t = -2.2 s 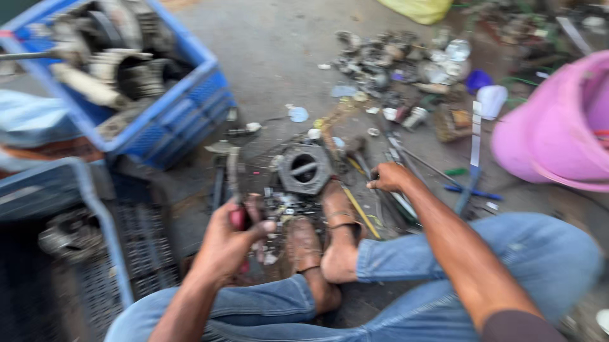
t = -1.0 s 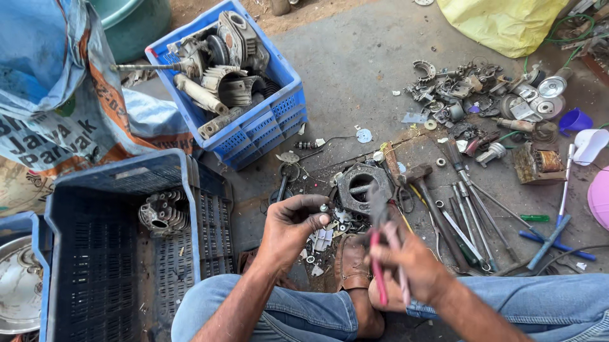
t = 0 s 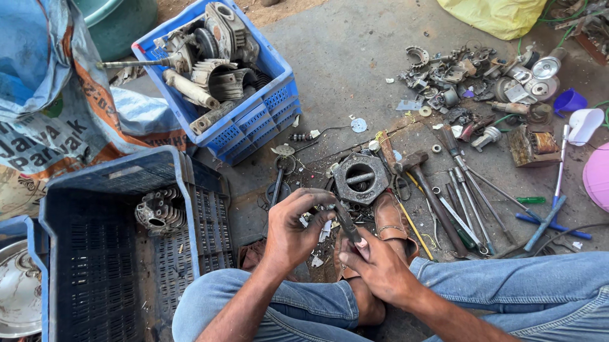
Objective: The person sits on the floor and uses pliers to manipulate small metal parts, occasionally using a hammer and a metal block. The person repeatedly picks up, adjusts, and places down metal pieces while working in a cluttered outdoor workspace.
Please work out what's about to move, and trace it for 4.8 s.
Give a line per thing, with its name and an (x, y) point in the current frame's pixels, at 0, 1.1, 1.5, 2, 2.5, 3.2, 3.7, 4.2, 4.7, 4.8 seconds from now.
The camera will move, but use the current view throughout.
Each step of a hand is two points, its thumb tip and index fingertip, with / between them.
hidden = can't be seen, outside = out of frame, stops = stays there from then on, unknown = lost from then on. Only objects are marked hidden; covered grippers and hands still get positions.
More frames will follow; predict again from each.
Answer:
red-handled pliers: (354, 236) (355, 233) (356, 249) (363, 271) (366, 283) (364, 254) (365, 254) (367, 260) (363, 258) (360, 277)
small shiny metal part: hidden hidden (328, 222) (334, 242) (341, 244) (330, 217) (331, 215) (335, 226) (339, 228) hidden
left hand: (334, 214)/(331, 195) (328, 213)/(334, 193) (318, 227)/(332, 209) (332, 247)/(340, 242) (337, 248)/(345, 253) (333, 224)/(343, 219) (330, 218)/(339, 214) (335, 233)/(341, 222) (331, 228)/(338, 216) (303, 208)/(316, 199)
right hand: (342, 254)/(346, 232) (339, 240)/(345, 235) (343, 263)/(342, 256) (358, 295)/(357, 293) (369, 308)/(370, 307) (363, 276)/(358, 272) (364, 274)/(358, 268) (363, 277)/(360, 274) (354, 275)/(360, 279) (354, 290)/(357, 287)

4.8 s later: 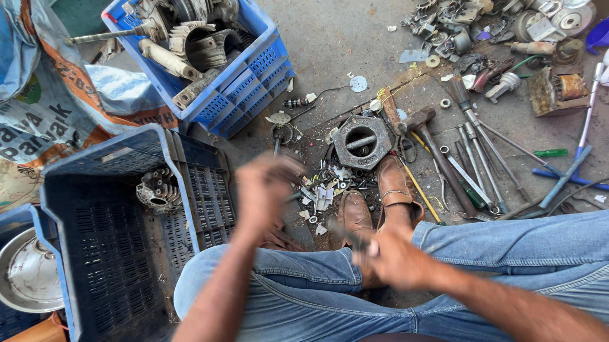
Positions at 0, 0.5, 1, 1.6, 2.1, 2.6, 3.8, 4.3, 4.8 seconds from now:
red-handled pliers: (360, 243) (364, 229) (367, 214) (352, 216) (358, 231) (350, 220) (327, 200) (322, 198) (318, 197)
left hand: (294, 178)/(307, 167) (325, 184)/(332, 192) (314, 174)/(329, 186) (338, 193)/(355, 198) (347, 198)/(360, 211) (339, 191)/(353, 198) (310, 178)/(328, 182) (308, 181)/(325, 186) (306, 180)/(326, 188)
right hand: (354, 257)/(357, 254) (361, 248)/(357, 243) (362, 230)/(358, 224) (356, 219)/(363, 195) (356, 213)/(357, 194) (385, 174)/(377, 161) (387, 148)/(388, 137) (380, 152)/(369, 145) (366, 164)/(363, 157)

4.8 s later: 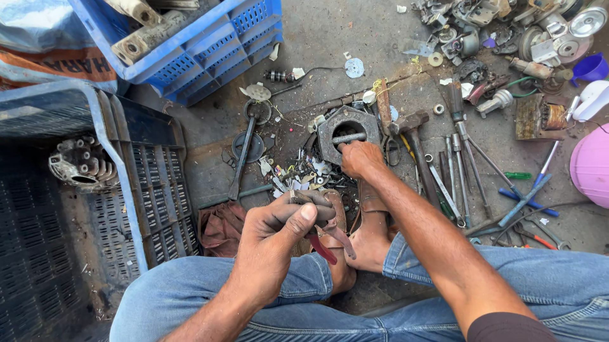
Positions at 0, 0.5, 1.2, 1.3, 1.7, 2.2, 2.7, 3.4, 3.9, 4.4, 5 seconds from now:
right hand: (348, 162)/(344, 152) (346, 159)/(352, 156) (349, 155)/(342, 145) (355, 153)/(343, 143) (348, 157)/(340, 146) (353, 162)/(340, 143) (346, 163)/(338, 145) (354, 149)/(351, 150) (351, 149)/(349, 151) (351, 149)/(354, 152) (367, 148)/(351, 142)

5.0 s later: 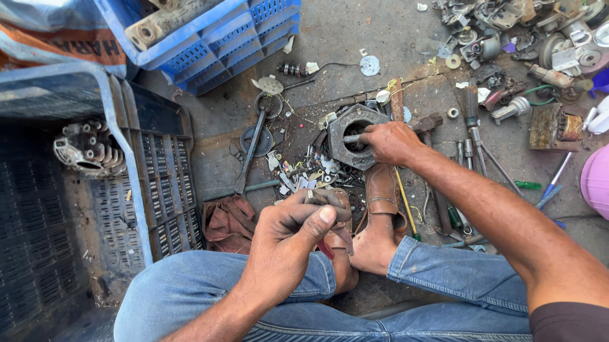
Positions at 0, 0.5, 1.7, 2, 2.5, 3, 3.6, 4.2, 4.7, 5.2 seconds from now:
red-handled pliers: (330, 235) (330, 238) (330, 245) stops
left hand: (332, 215)/(345, 220) (336, 215)/(347, 241) (334, 218)/(349, 225) (334, 219)/(348, 226) (334, 223)/(349, 228) (335, 224)/(350, 231) (334, 221)/(348, 229) (336, 221)/(349, 230) stops
right hand: (379, 149)/(362, 141) (368, 158)/(367, 151) (365, 155)/(364, 147) (363, 155)/(364, 147) (361, 160)/(365, 150) (357, 156)/(363, 152) (365, 160)/(364, 153) (362, 155)/(364, 149) stops

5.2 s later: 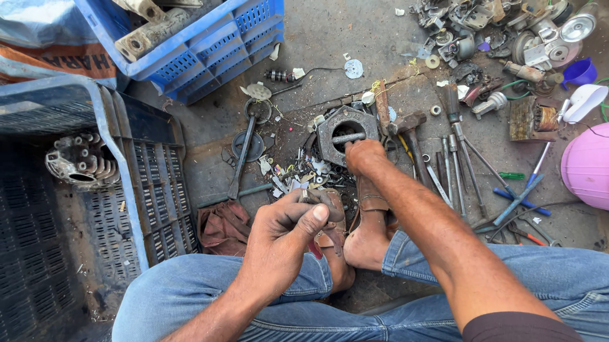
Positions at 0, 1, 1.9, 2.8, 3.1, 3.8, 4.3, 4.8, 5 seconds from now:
left hand: (324, 210)/(337, 225) (328, 213)/(338, 229) (327, 213)/(339, 229) (331, 215)/(341, 236) (332, 216)/(341, 240) (332, 216)/(342, 236) (329, 215)/(338, 235) (332, 218)/(340, 242) (331, 216)/(337, 245)
right hand: (353, 156)/(353, 148) (354, 158)/(354, 149) (375, 151)/(356, 142) (349, 159)/(341, 150) (370, 154)/(351, 145) (344, 167)/(344, 147) (342, 164)/(345, 148) (348, 159)/(348, 152) (355, 160)/(344, 146)

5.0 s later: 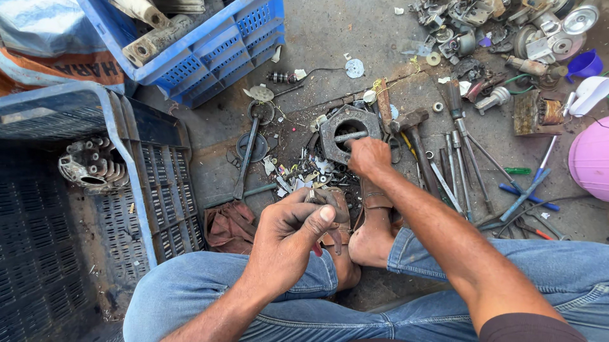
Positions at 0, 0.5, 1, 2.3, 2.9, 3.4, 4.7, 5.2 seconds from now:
red-handled pliers: (324, 233) (325, 231) (324, 232) (317, 229) (286, 208) (283, 209) (288, 211) (290, 215)
left hand: (332, 210)/(339, 238) (331, 209)/(343, 222) (330, 209)/(341, 229) (323, 207)/(336, 219) (278, 188)/(299, 192) (272, 181)/(295, 189) (279, 188)/(301, 196) (282, 188)/(303, 195)
right hand: (358, 158)/(346, 145) (362, 154)/(351, 143) (345, 146)/(365, 132) (368, 158)/(353, 144) (359, 160)/(358, 154) (356, 169)/(360, 157) (355, 168)/(352, 152) (349, 171)/(352, 152)

